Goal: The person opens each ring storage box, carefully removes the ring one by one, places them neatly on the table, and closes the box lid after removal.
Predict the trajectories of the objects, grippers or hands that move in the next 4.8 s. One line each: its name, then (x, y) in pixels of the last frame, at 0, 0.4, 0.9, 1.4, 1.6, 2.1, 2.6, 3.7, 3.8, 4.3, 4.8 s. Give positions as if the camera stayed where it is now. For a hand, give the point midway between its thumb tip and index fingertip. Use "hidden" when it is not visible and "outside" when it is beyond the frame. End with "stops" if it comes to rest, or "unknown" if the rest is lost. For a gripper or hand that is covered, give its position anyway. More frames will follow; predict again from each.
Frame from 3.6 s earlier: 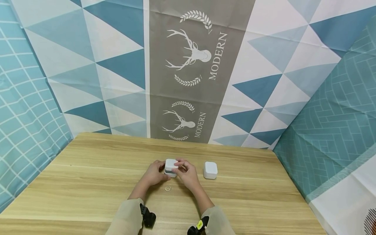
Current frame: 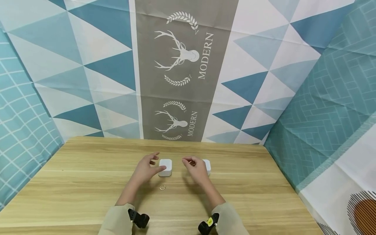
left hand: (158, 161) (165, 161) (171, 162) (180, 164) (182, 166) (188, 168) (192, 170) (195, 170) stops
right hand: (179, 161) (185, 160) (195, 158) (203, 159) (205, 160) (207, 162) (208, 164) (206, 168) stops

